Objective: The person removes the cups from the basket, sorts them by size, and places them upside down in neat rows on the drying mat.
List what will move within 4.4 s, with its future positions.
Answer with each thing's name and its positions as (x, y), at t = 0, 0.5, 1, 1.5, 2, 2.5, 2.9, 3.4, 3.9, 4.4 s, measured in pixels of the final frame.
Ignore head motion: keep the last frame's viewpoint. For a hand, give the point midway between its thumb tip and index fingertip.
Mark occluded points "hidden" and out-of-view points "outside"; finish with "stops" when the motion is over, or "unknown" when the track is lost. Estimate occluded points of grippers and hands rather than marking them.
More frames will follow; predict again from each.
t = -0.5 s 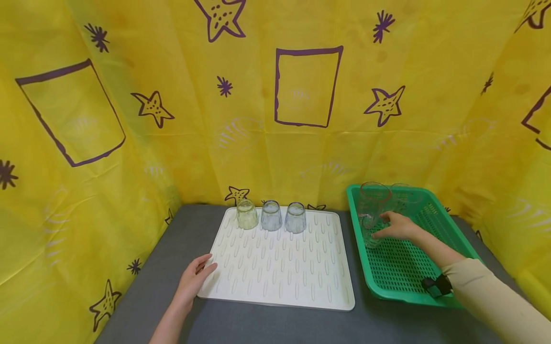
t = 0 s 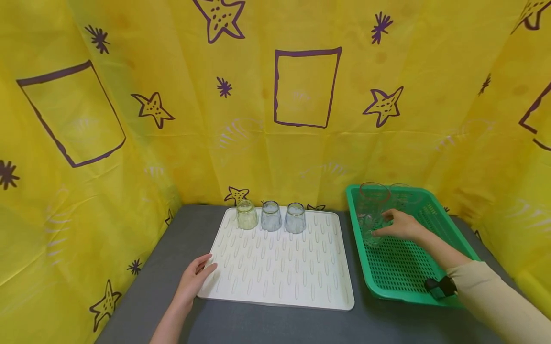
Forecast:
small green-tinted glass: (374, 231) (374, 230) (374, 228) (378, 226) (381, 226) (373, 230) (359, 233) (341, 239) (326, 245) (316, 253)
right hand: (378, 226) (380, 222) (381, 222) (386, 218) (389, 216) (382, 219) (366, 224) (345, 232) (327, 239) (314, 248)

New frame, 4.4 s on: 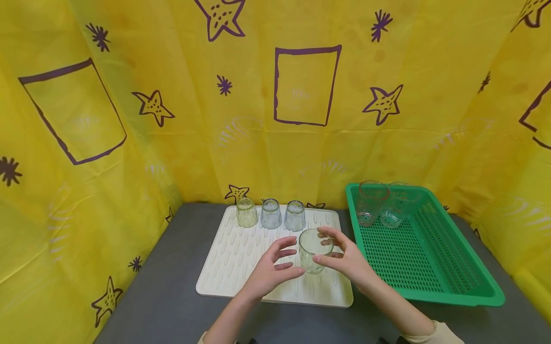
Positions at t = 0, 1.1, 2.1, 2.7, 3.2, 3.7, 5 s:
small green-tinted glass: (315, 250) (306, 259) (303, 255) (304, 255) (304, 255) (306, 260) (305, 265)
right hand: (313, 245) (302, 257) (308, 257) (306, 258) (306, 259) (307, 264) (306, 266)

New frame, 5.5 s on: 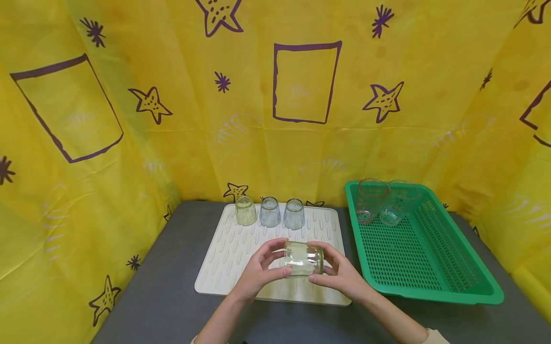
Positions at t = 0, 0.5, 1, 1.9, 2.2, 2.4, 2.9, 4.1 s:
small green-tinted glass: (304, 259) (302, 258) (302, 259) (303, 254) (304, 251) (304, 248) (308, 241) (320, 221)
left hand: (285, 257) (284, 257) (283, 257) (250, 257) (236, 255) (228, 253) (210, 251) (203, 254)
right hand: (306, 262) (305, 261) (305, 259) (307, 253) (308, 248) (309, 245) (311, 237) (319, 217)

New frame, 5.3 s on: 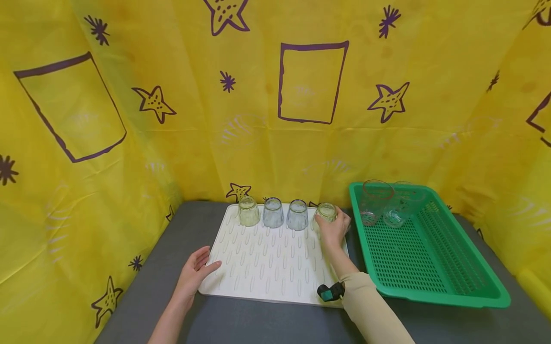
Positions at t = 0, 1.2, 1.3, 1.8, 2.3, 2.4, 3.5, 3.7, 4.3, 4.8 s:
right hand: (323, 213) (323, 212) (323, 212) (324, 207) (325, 202) (325, 201) (359, 189) (375, 186) (408, 184) (416, 187)

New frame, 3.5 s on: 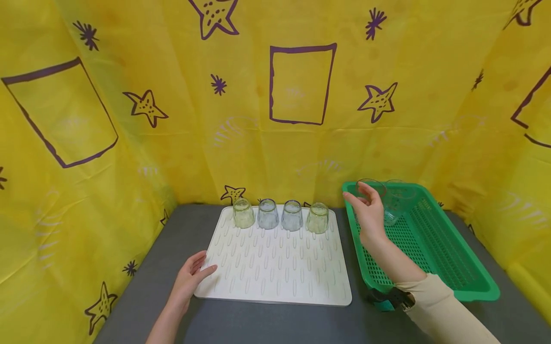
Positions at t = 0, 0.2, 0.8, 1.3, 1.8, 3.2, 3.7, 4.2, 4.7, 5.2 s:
tall clear glass: (393, 203) (393, 203) (393, 203) (393, 203) (393, 203) (392, 202) (394, 204) (399, 205) (403, 205) (406, 206)
right hand: (351, 188) (367, 185) (399, 182) (407, 185) (408, 191) (403, 191) (404, 193) (409, 193) (415, 192) (417, 194)

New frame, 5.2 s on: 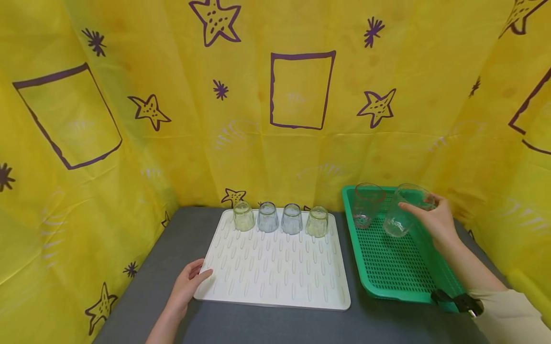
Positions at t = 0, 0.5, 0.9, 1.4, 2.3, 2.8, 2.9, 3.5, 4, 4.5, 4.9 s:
tall clear glass: (404, 210) (399, 211) (390, 211) (373, 215) (343, 227) (327, 240) (324, 242) (311, 253) (305, 260) (301, 266) (300, 268)
left hand: (201, 268) (201, 267) (204, 266) (212, 263) (242, 258) (260, 259) (264, 260) (279, 262) (289, 264) (296, 266) (296, 268)
right hand: (415, 199) (413, 199) (403, 198) (386, 201) (348, 214) (330, 226) (326, 228) (311, 241) (304, 249) (300, 255) (298, 256)

